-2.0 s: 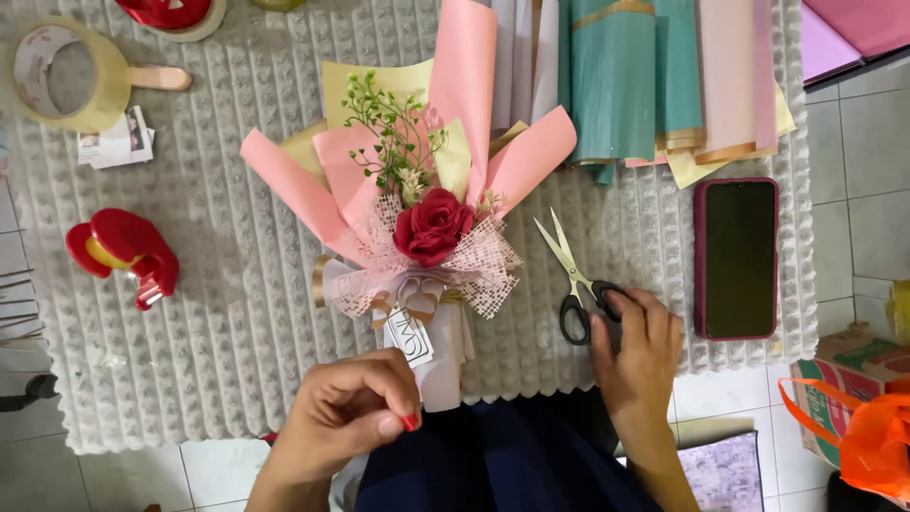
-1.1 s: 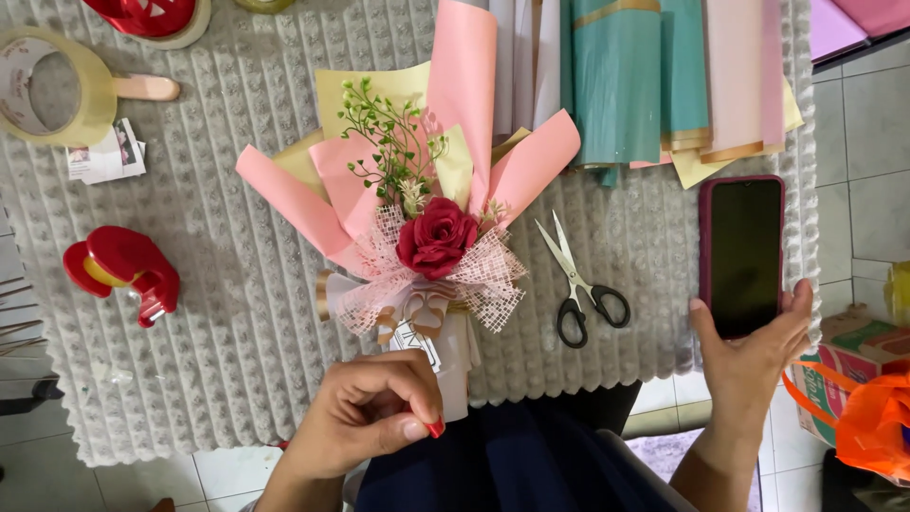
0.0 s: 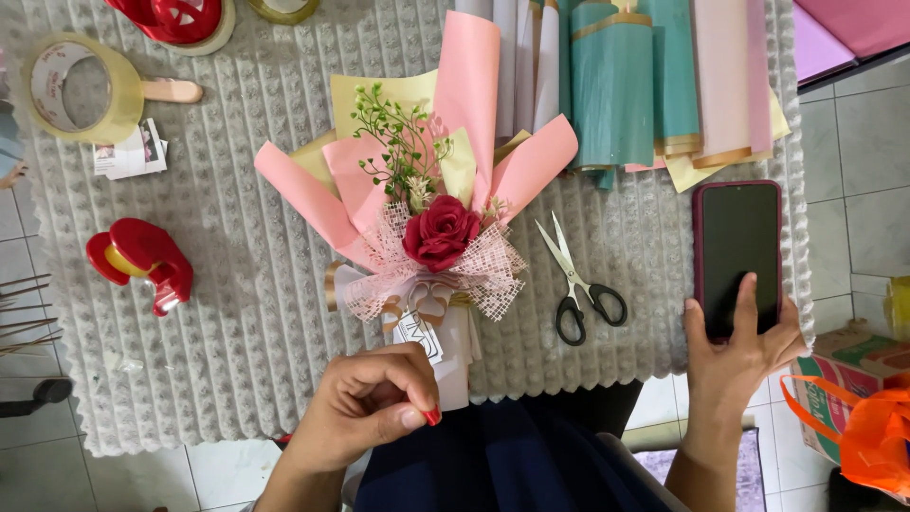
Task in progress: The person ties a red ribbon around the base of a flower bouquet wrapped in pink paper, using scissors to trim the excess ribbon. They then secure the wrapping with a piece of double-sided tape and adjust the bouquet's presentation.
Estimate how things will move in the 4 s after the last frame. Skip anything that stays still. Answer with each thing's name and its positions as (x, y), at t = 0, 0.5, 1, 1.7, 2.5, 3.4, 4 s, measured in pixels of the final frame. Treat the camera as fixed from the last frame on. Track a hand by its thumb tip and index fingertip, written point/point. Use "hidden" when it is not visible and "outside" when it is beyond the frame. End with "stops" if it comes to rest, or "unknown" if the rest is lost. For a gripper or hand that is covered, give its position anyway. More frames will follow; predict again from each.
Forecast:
black-handled scissors: (573, 280) (573, 280) (573, 280) (573, 280) (608, 309) (542, 477) (544, 479)
red ribbon length: (432, 415) (433, 419) (433, 422) (443, 433) (503, 422) (499, 367) (497, 370)
left hand: (425, 412)/(430, 413) (424, 416)/(430, 414) (426, 417)/(431, 416) (434, 429)/(440, 427) (494, 417)/(502, 416) (491, 375)/(465, 327) (487, 378)/(449, 327)
right hand: (691, 301)/(746, 278) (691, 296)/(802, 284) (691, 298)/(745, 296) (679, 307)/(773, 288) (608, 343)/(612, 323) outside/(532, 504) outside/(531, 509)

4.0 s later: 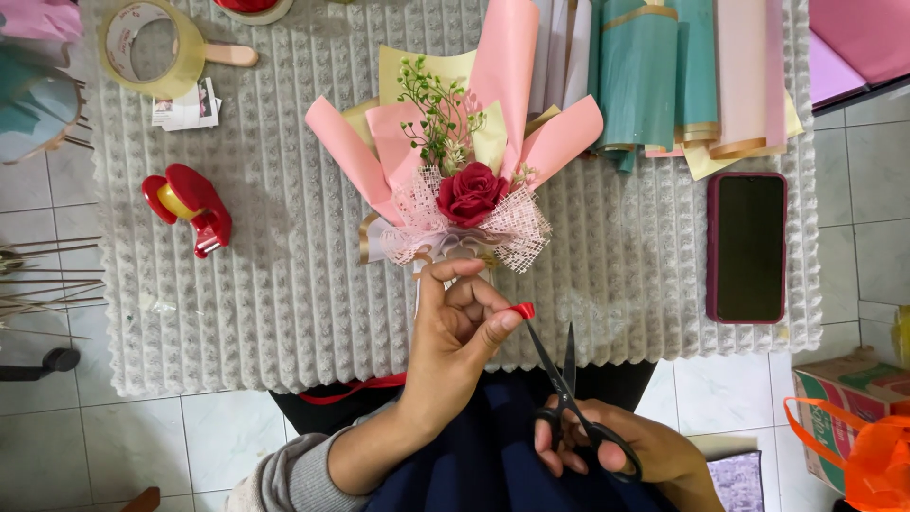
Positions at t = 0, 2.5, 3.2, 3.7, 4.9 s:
black-handled scissors: (567, 398) (638, 238) stops
red ribbon length: (523, 310) (541, 333) (479, 321) (380, 341) (435, 359)
right hand: (614, 453)/(545, 453) (590, 390)/(622, 385) (837, 361)/(815, 345) (645, 334)/(630, 320) (501, 383)/(487, 368)

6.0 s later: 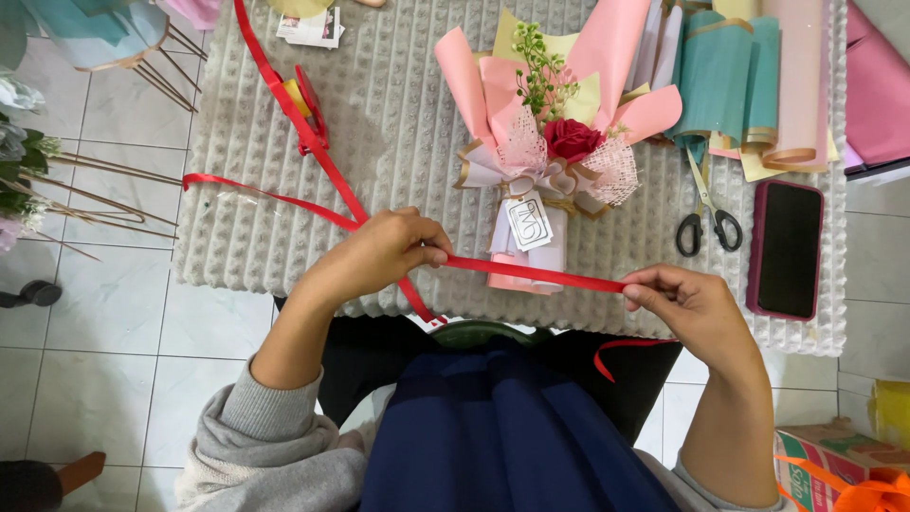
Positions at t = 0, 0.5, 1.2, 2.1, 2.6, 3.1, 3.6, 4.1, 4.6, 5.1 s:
rose bouquet in pink paper: (556, 142) (556, 142) (545, 126) (690, 168) (537, 220) stops
red ribbon length: (519, 272) (499, 267) (504, 239) (410, 247) (432, 234) (458, 264) (459, 288) (454, 281) (428, 261) (419, 243)
left hand: (443, 259)/(448, 260) (420, 254)/(416, 257) (493, 263)/(498, 235) (458, 270)/(485, 241) (433, 251)/(435, 240) (398, 256)/(395, 257) (386, 271)/(373, 281) (341, 252)/(298, 270) (297, 192)/(298, 221) (280, 145)/(294, 172)
right hand: (630, 292)/(623, 288) (609, 299)/(598, 293) (547, 208)/(580, 184) (659, 266)/(646, 228) (567, 306)/(576, 282) (607, 292)/(601, 290) (619, 292)/(627, 310) (645, 287)/(641, 279) (662, 307)/(654, 293) (522, 329)/(494, 315)

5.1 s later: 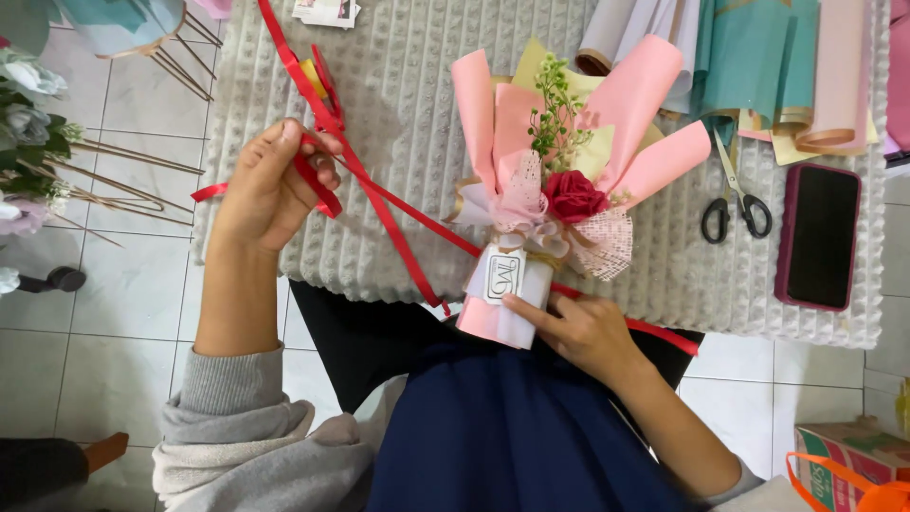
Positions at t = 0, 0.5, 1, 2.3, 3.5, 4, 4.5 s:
rose bouquet in pink paper: (555, 193) (555, 193) (545, 189) (553, 214) stops
red ribbon length: (434, 228) (445, 238) (445, 238) (610, 266) (623, 416) (551, 364) (793, 394)
left hand: (294, 128)/(308, 156) (332, 247)/(350, 271) (483, 264)/(480, 241) (417, 243)/(395, 228) (506, 442)/(587, 372) (239, 332)/(320, 297) (755, 307)/(688, 301)
right hand: (537, 318)/(508, 304) (616, 326)/(625, 278) (555, 284)/(559, 272) (703, 309)/(707, 289) (861, 299)/(872, 287) outside/(875, 283) (889, 140)/(859, 142)

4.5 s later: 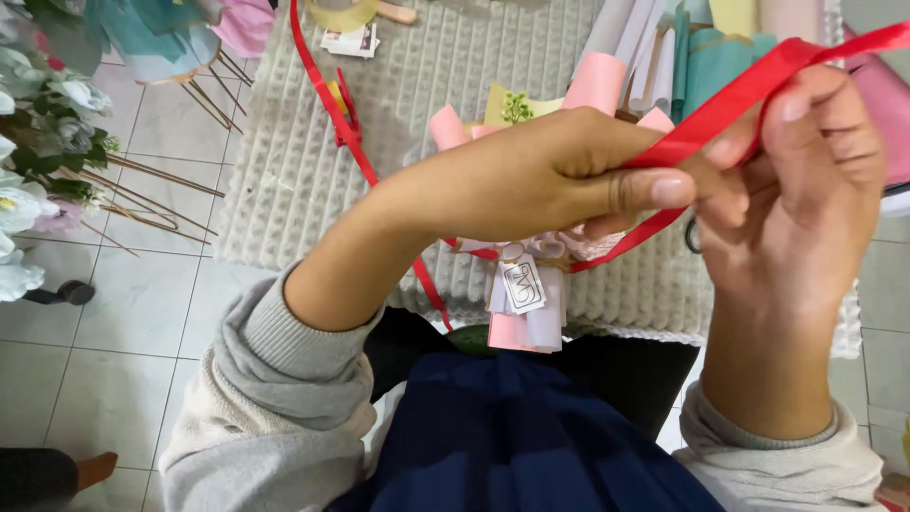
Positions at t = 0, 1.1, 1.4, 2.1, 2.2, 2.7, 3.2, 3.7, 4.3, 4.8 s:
red ribbon length: (668, 156) (646, 153) (578, 222) (526, 266) (530, 268) (540, 257) (538, 258) (535, 262) stops
left hand: (686, 194)/(649, 226) (569, 168)/(560, 172) (557, 163)/(494, 171) (469, 281)/(478, 268) (490, 279)/(510, 255) (508, 257)/(513, 253) (512, 255)/(514, 258) (506, 248)/(503, 250) (496, 259)/(485, 260) (488, 265)/(479, 262)
right hand: (797, 102)/(780, 110) (606, 171)/(628, 120) (699, 293)/(680, 298) (592, 310)/(593, 300) (560, 299)/(560, 289) (558, 288)/(545, 280) (574, 281)/(585, 272) (569, 292)/(574, 277) (600, 281)/(593, 277) (561, 287)/(563, 274)

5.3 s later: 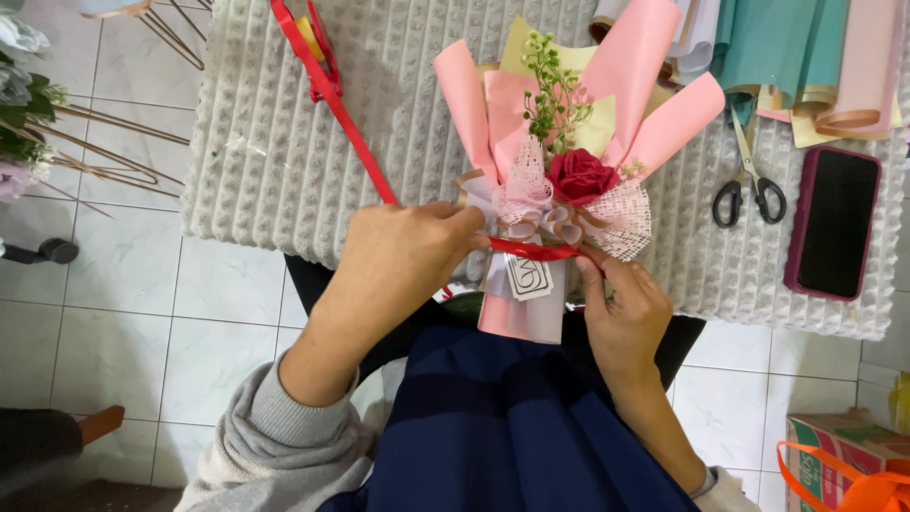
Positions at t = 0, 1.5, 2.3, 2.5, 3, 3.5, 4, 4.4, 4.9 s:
rose bouquet in pink paper: (560, 175) (519, 165) (554, 184) (537, 168) (540, 150) (539, 137) stops
red ribbon length: (532, 250) (489, 240) (500, 239) (479, 230) (490, 224) (476, 229) (499, 215) (528, 202) (552, 213)
left hand: (474, 240)/(463, 232) (361, 219)/(357, 215) (452, 229)/(459, 225) (407, 221)/(418, 218) (398, 232)/(406, 224) (408, 244)/(406, 238) (400, 244)/(392, 226) (484, 212)/(488, 205) (550, 222)/(532, 195)
right hand: (582, 259)/(589, 254) (622, 256)/(624, 254) (462, 335)/(459, 283) (474, 335)/(467, 280) (482, 332)/(488, 278) (496, 252)/(502, 209) (612, 241)/(607, 228) (581, 247)/(583, 238) (627, 263)/(611, 240)

